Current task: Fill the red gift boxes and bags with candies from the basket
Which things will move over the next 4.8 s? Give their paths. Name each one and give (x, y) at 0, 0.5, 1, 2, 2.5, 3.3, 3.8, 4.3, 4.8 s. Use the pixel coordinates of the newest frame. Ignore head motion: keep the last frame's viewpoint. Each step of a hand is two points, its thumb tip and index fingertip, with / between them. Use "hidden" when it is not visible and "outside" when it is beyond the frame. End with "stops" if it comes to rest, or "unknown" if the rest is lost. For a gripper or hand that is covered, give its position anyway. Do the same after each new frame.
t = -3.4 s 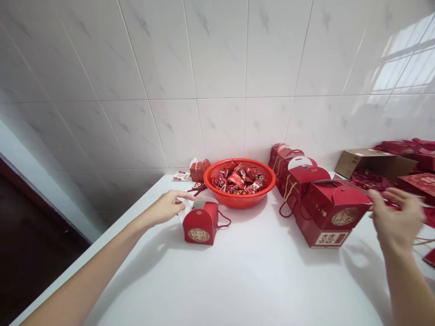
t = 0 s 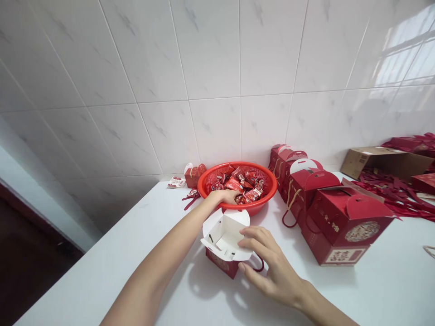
dark red wrapped candies: hidden hidden hidden (229, 177) (227, 178) (229, 217) (226, 246) stops
orange-red candy packet: hidden hidden hidden hidden hidden hidden hidden (236, 186) (231, 218)
left hand: (240, 212)/(244, 196) (239, 205)/(242, 188) (239, 208)/(243, 194) (241, 187)/(236, 173) (237, 188)/(233, 173) (230, 234)/(238, 218) (234, 198)/(240, 197) (235, 199)/(232, 198) (231, 208)/(238, 206)

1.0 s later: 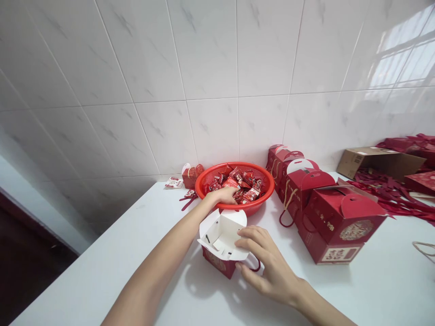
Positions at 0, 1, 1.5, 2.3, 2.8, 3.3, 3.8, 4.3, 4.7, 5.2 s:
small red gift box with cord handle: (223, 244) (223, 244) (223, 244) (222, 247) (222, 245) (222, 244) (222, 247) (223, 249) (226, 262) (226, 266)
dark red wrapped candies: hidden (227, 177) (224, 178) (226, 217) (223, 247) (223, 247) (223, 247) (223, 247) hidden hidden
orange-red candy packet: hidden hidden hidden hidden hidden (233, 186) (227, 218) (227, 250) hidden hidden
left hand: (236, 208)/(241, 194) (238, 187)/(234, 174) (234, 188)/(230, 174) (226, 235)/(235, 218) (232, 198)/(237, 197) (232, 200)/(230, 198) (228, 209)/(234, 206) (211, 247)/(221, 225) (218, 260)/(225, 235) (220, 258)/(226, 242)
right hand: (242, 262)/(235, 249) (243, 260)/(236, 249) (239, 263)/(235, 249) (239, 261)/(233, 249) (239, 263)/(233, 250) (239, 262)/(233, 251) (238, 262)/(232, 251) (250, 241)/(250, 220) (237, 245)/(242, 216) (242, 245)/(234, 241)

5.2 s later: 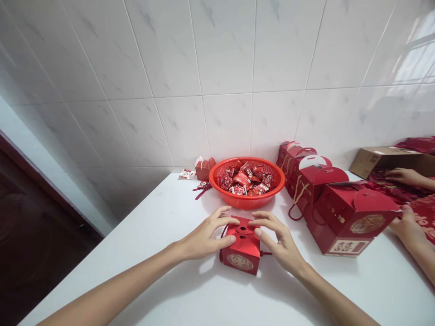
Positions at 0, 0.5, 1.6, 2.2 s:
small red gift box with cord handle: (241, 245) (236, 236) (246, 255) outside
left hand: (235, 238)/(240, 226) (230, 229)/(233, 219) (227, 235)/(236, 221) (234, 233)/(237, 239)
right hand: (256, 228)/(248, 225) (259, 223)/(256, 218) (256, 225)/(255, 238) outside

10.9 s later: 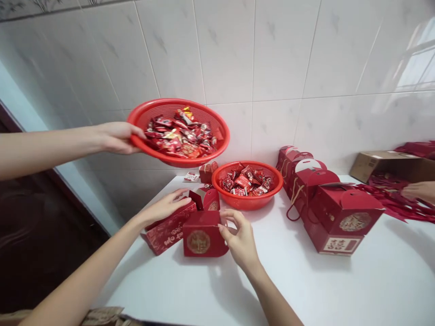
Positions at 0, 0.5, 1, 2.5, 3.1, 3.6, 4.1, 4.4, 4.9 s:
red gift box with rounded flaps and gold emblem: (205, 234) (211, 237) (216, 228) (235, 249) (228, 248) (220, 254) (228, 261) (237, 275) (246, 275)
red patterned paper gift bag: (169, 228) (175, 225) (175, 226) (181, 216) stops
left hand: (194, 197)/(192, 191) (189, 221)/(190, 201) (194, 212)/(198, 207) (231, 218)/(240, 226) (240, 218)/(234, 231) (211, 232)/(239, 226) (204, 251)/(237, 223) (215, 276)/(236, 240) (235, 228)/(235, 221)
right hand: (219, 225)/(220, 216) (225, 245)/(226, 224) (232, 228)/(234, 231) (234, 279)/(221, 263) (239, 249)/(229, 244) (222, 266)/(215, 240) (233, 266)/(240, 250) (253, 256)/(254, 242) unknown

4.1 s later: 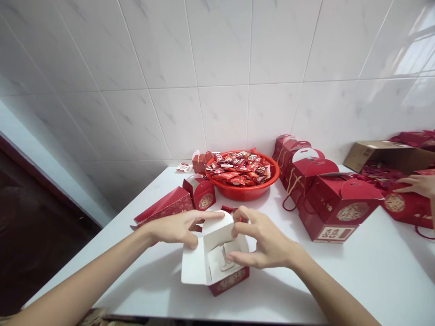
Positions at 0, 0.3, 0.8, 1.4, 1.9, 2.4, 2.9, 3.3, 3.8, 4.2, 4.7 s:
red gift box with rounded flaps and gold emblem: (221, 256) (231, 269) (240, 269) (240, 269) (240, 269) (240, 269) (236, 262) (232, 226) stops
red candy packet: (228, 210) (228, 210) (227, 215) (228, 203) (231, 200) (240, 204) (251, 192) (263, 184) stops
red and white candy packet: (240, 215) (240, 215) (245, 210) (249, 206) (246, 212) (249, 214) (259, 206) (269, 199) stops
left hand: (195, 247)/(231, 216) (207, 272)/(230, 233) (229, 220)/(229, 213) (232, 205)/(233, 202) (233, 202)/(234, 198) (236, 203)/(236, 200) (221, 226)/(222, 230) (231, 173)/(235, 175) (242, 165)/(242, 171) (248, 162)/(250, 164) (251, 179)/(256, 176)
right hand: (227, 261)/(234, 244) (247, 250)/(249, 235) unknown

